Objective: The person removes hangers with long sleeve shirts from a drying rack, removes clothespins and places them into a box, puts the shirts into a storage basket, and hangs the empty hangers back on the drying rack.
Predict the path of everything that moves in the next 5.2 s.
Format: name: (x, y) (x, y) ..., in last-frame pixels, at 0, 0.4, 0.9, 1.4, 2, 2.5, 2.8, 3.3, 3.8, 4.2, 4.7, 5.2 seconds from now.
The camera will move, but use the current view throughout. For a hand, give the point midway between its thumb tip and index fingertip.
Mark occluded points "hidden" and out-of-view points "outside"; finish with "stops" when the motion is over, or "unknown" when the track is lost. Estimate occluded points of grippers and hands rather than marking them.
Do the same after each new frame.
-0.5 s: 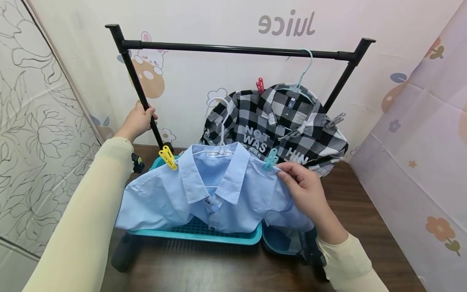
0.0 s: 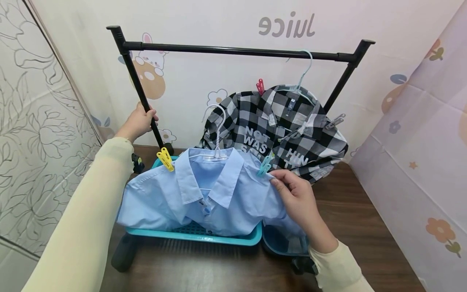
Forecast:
white clothes hanger: (217, 153) (215, 157) (217, 159) (218, 159) (219, 157) (219, 157) (220, 156) (221, 156) (222, 155) (226, 155) (232, 160) (229, 157)
teal clothespin: (265, 165) (262, 170) (264, 172) (264, 172) (264, 172) (265, 171) (266, 170) (266, 169) (266, 170) (269, 172) (274, 181) (280, 180)
left hand: (159, 109) (159, 110) (160, 111) (160, 111) (152, 123) (147, 134) (149, 148) (158, 173) (156, 174) (158, 170) stops
right hand: (278, 179) (275, 182) (276, 185) (277, 185) (278, 184) (278, 183) (278, 182) (280, 182) (280, 183) (282, 182) (283, 178) (295, 178)

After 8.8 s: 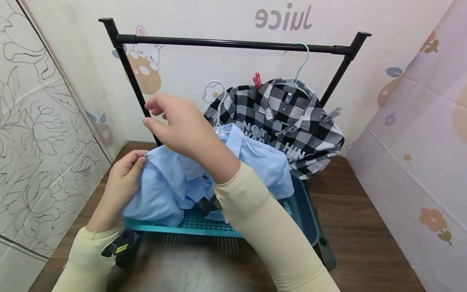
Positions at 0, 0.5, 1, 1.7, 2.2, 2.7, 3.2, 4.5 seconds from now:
light blue shirt: (193, 182) (192, 183) (192, 183) (192, 183) (195, 182) (199, 179) (199, 178) (202, 177)
yellow clothespin: (164, 137) (163, 132) (163, 132) (166, 141) (168, 137) (212, 147) (263, 164) (281, 228)
left hand: (154, 156) (155, 156) (155, 156) (153, 155) (152, 155) (151, 154) (149, 154) (141, 152)
right hand: (151, 115) (163, 135) (162, 137) (161, 129) (164, 122) (213, 142) (268, 164) (303, 188)

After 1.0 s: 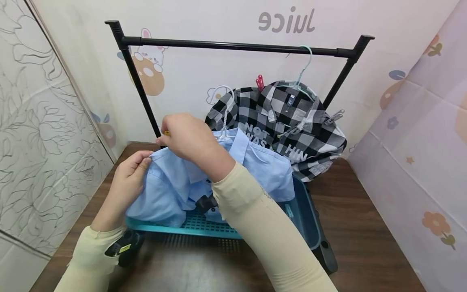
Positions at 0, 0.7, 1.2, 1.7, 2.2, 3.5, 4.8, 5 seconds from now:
light blue shirt: (194, 183) (194, 184) (197, 182) (201, 180) (202, 179) (205, 177) (208, 183) (209, 182)
white clothes hanger: (224, 134) (222, 131) (223, 123) (221, 122) (220, 131) (215, 130) (230, 142) (233, 140)
yellow clothespin: (166, 133) (169, 142) (172, 137) (215, 148) (266, 165) (283, 230) stops
left hand: (158, 157) (157, 156) (156, 156) (154, 155) (152, 154) (145, 152) (154, 159) (155, 159)
right hand: (166, 137) (165, 130) (169, 123) (216, 143) (271, 165) (306, 190) (299, 175) (304, 174)

